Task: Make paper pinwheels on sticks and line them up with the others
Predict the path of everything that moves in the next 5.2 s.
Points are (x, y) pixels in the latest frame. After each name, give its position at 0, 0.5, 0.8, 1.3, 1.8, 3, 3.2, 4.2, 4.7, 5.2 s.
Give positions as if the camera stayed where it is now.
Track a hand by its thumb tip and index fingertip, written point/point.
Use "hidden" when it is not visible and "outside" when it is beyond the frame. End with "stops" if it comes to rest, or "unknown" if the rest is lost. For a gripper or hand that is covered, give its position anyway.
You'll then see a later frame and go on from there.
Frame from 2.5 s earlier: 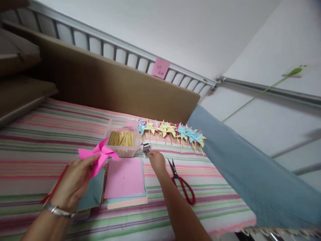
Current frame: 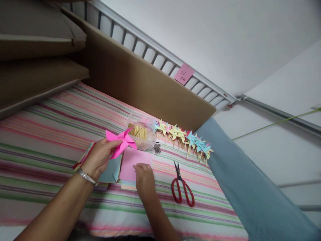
bright pink paper pinwheel: (122, 141) (130, 145) (134, 146) (140, 149) (152, 161) (147, 161) (147, 161) (148, 161) (150, 163) (151, 164)
right hand: (138, 170)/(132, 167) (134, 167)/(131, 164) (140, 164)/(136, 161) (159, 158)/(158, 158) (157, 164)/(155, 165) (152, 164)/(151, 165) (153, 164)/(151, 165) (154, 165)/(153, 166) (155, 164)/(156, 166) (156, 164)/(156, 166)

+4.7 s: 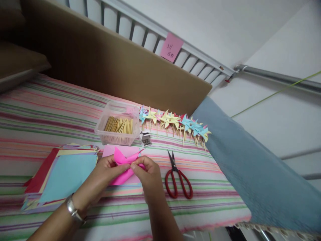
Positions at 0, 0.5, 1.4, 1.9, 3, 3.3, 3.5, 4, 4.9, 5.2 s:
bright pink paper pinwheel: (125, 165) (127, 165) (128, 166) (126, 165) (94, 140) (92, 139) (78, 135) (69, 133) (71, 134) (69, 133)
left hand: (131, 163)/(133, 162) (133, 163)/(135, 157) (133, 165)/(133, 161) (132, 165)/(133, 160) (97, 140)/(95, 141) (93, 138)/(92, 138) (82, 135)/(76, 136) (73, 134)/(68, 136) (76, 136)/(70, 135) (74, 135)/(66, 136)
right hand: (134, 164)/(134, 167) (134, 164)/(134, 167) (134, 165)/(135, 168) (134, 165)/(135, 168) (135, 162)/(134, 156) (131, 162)/(131, 157) (128, 163)/(128, 158) (122, 164)/(123, 159) (125, 163)/(124, 159) (129, 158)/(128, 155)

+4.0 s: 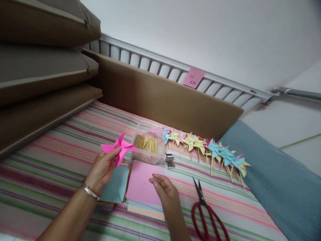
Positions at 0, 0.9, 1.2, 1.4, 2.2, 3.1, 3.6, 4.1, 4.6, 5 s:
bright pink paper pinwheel: (120, 147) (120, 148) (119, 147) (115, 144) (97, 163) hidden hidden hidden hidden hidden
left hand: (122, 148)/(119, 149) (122, 149)/(119, 149) (121, 149)/(117, 149) (117, 146)/(114, 146) (101, 162)/(101, 162) unknown
right hand: (154, 181)/(153, 176) (155, 180)/(153, 177) (159, 176)/(157, 173) (154, 145)/(151, 144) (149, 137)/(150, 136) unknown

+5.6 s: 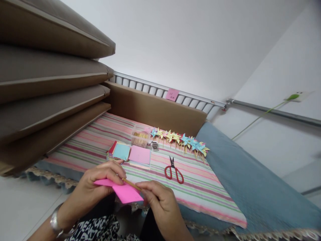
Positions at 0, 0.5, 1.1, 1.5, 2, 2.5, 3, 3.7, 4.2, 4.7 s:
bright pink paper pinwheel: (123, 191) (124, 190) (124, 189) (125, 189) (126, 188) (128, 182) (130, 176) (128, 166) (132, 162) (132, 162)
wooden stick: (134, 186) (134, 185) (132, 184) (131, 183) hidden hidden hidden (139, 183) (143, 182) (143, 182)
left hand: (120, 184)/(124, 187) (120, 183)/(124, 186) (121, 182)/(125, 186) (121, 185)/(124, 187) (123, 184)/(123, 188) (126, 181)/(123, 182) (131, 173)/(130, 164) (131, 165)/(130, 158) (119, 153)/(125, 144) (119, 155)/(125, 151)
right hand: (142, 190)/(135, 187) (142, 189)/(135, 187) (144, 189)/(134, 185) (144, 190)/(134, 184) (144, 193)/(135, 195) (145, 190)/(136, 184) (147, 185)/(138, 181) (144, 192)/(142, 193) (147, 190)/(146, 191) (145, 189)/(146, 191)

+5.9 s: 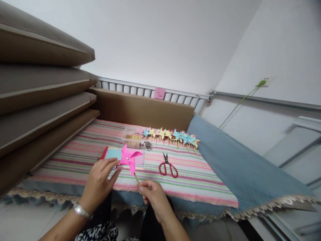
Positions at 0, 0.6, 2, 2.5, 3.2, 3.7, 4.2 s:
bright pink paper pinwheel: (128, 159) (127, 158) (123, 164) (121, 171) (123, 172) (124, 174) (123, 176)
small metal thumbtack: (128, 159) (127, 158) (123, 164) hidden hidden hidden hidden
left hand: (120, 171)/(122, 162) (125, 173)/(125, 172) (119, 161)/(119, 159) (124, 171)/(124, 168) unknown
right hand: (138, 185)/(139, 187) (136, 184)/(137, 187) (139, 192)/(138, 191) (143, 191)/(141, 192) (147, 186)/(144, 187) (149, 186)/(146, 187) (150, 185)/(145, 184)

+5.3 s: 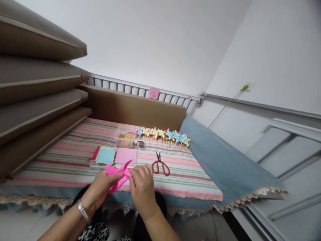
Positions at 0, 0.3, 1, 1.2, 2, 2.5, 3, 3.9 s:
bright pink paper pinwheel: (121, 174) (121, 175) (121, 177) (128, 162) (124, 161) (122, 164) (125, 167) (126, 168)
wooden stick: hidden hidden (134, 189) (136, 180) (125, 185) (123, 186) (125, 191) (125, 191)
small metal thumbtack: hidden hidden (121, 177) (128, 162) (124, 161) hidden hidden hidden
left hand: (125, 172)/(123, 171) (126, 173)/(124, 171) (123, 165)/(123, 162) (110, 163)/(110, 162) (120, 166)/(121, 167) (124, 164)/(123, 169) (129, 165)/(129, 166) (132, 167)/(132, 166)
right hand: (132, 175)/(127, 171) (130, 175)/(125, 172) (136, 188)/(134, 188) (137, 181)/(135, 179) (126, 186)/(128, 186) (123, 187)/(125, 188) (138, 172)/(134, 162) (137, 173)/(131, 164)

